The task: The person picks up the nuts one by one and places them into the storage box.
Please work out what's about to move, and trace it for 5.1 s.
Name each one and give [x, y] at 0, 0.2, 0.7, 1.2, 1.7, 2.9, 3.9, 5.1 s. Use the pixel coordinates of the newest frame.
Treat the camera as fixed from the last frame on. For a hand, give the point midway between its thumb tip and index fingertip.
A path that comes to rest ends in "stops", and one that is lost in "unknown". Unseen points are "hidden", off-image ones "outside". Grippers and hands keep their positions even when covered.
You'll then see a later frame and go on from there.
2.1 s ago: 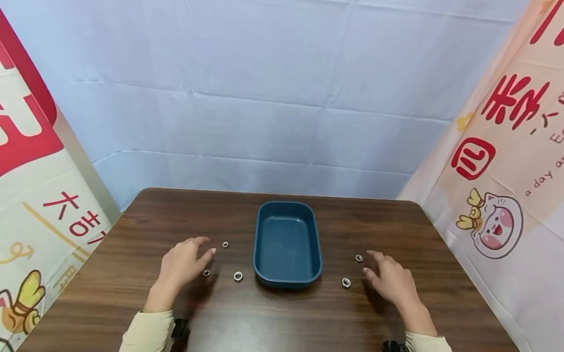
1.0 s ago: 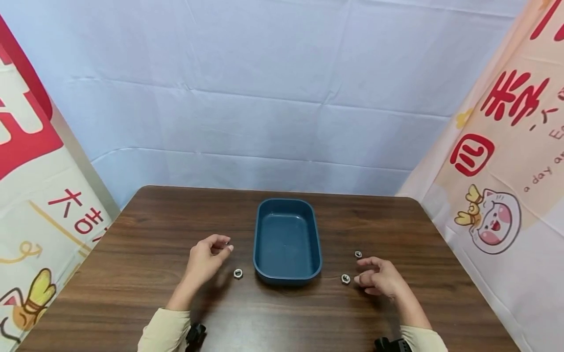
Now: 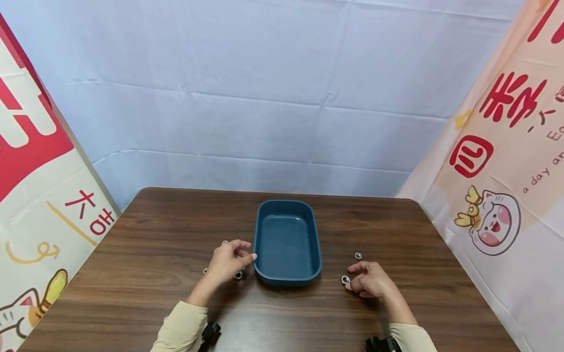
silver hex nut: [345, 280] [345, 280] [345, 280] [344, 278] [342, 269] [336, 256] [323, 246] [299, 237]
right hand: [354, 279] [353, 280] [350, 281] [349, 281] [347, 271] [341, 257] [327, 248] [308, 240]

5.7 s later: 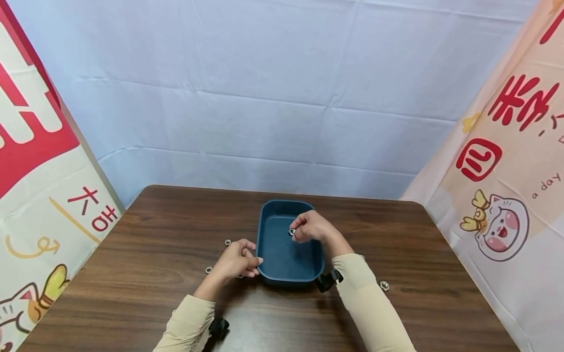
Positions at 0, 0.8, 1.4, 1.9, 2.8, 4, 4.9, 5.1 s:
silver hex nut: [292, 232] [279, 223] [274, 224] [270, 231] stops
right hand: [301, 233] [288, 225] [282, 225] [280, 230] [278, 231] [303, 236] [334, 244] [340, 246]

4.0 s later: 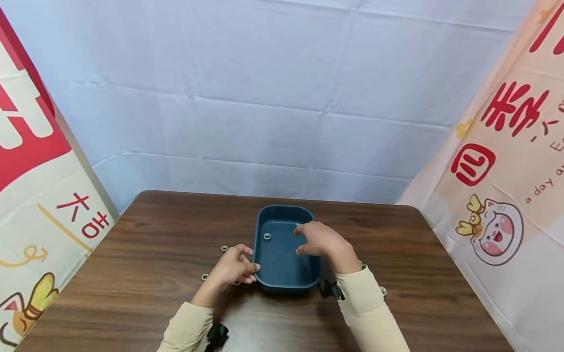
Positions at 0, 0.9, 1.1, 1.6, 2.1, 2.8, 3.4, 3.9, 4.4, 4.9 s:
right hand: [301, 243] [332, 251] [338, 252] [352, 259] [359, 257] [365, 253] [366, 263] [362, 265] [363, 264] [362, 258]

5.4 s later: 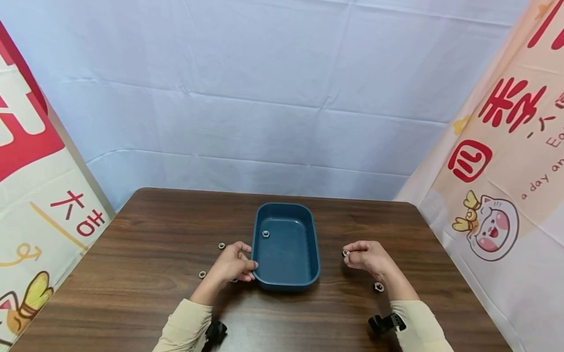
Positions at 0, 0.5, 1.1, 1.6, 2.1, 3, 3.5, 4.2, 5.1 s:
small silver hex nut: [345, 253] [334, 243] [320, 239] [310, 233] [301, 229] [286, 228] [281, 229] [278, 234] [276, 236]
right hand: [352, 253] [341, 243] [327, 240] [317, 234] [307, 230] [292, 229] [289, 229] [290, 235] [286, 233]

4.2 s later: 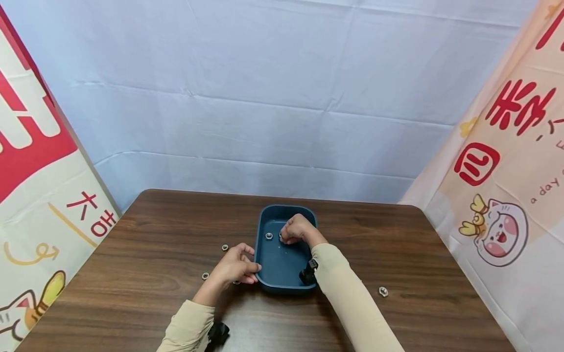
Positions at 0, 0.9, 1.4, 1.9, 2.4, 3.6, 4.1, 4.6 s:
right hand: [294, 237] [290, 234] [288, 235] [299, 244] [311, 250] [336, 266] [347, 273] [360, 277]

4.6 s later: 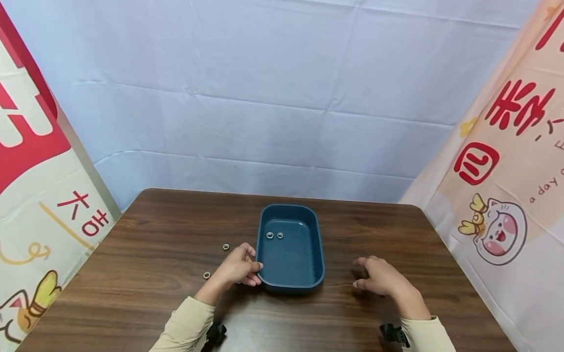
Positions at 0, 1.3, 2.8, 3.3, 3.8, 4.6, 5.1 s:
silver hex nut: hidden [382, 292] [377, 281] [364, 270] [352, 258] [334, 247] [327, 240]
right hand: [360, 275] [383, 289] [383, 283] [369, 273] [357, 260] [338, 250] [334, 243]

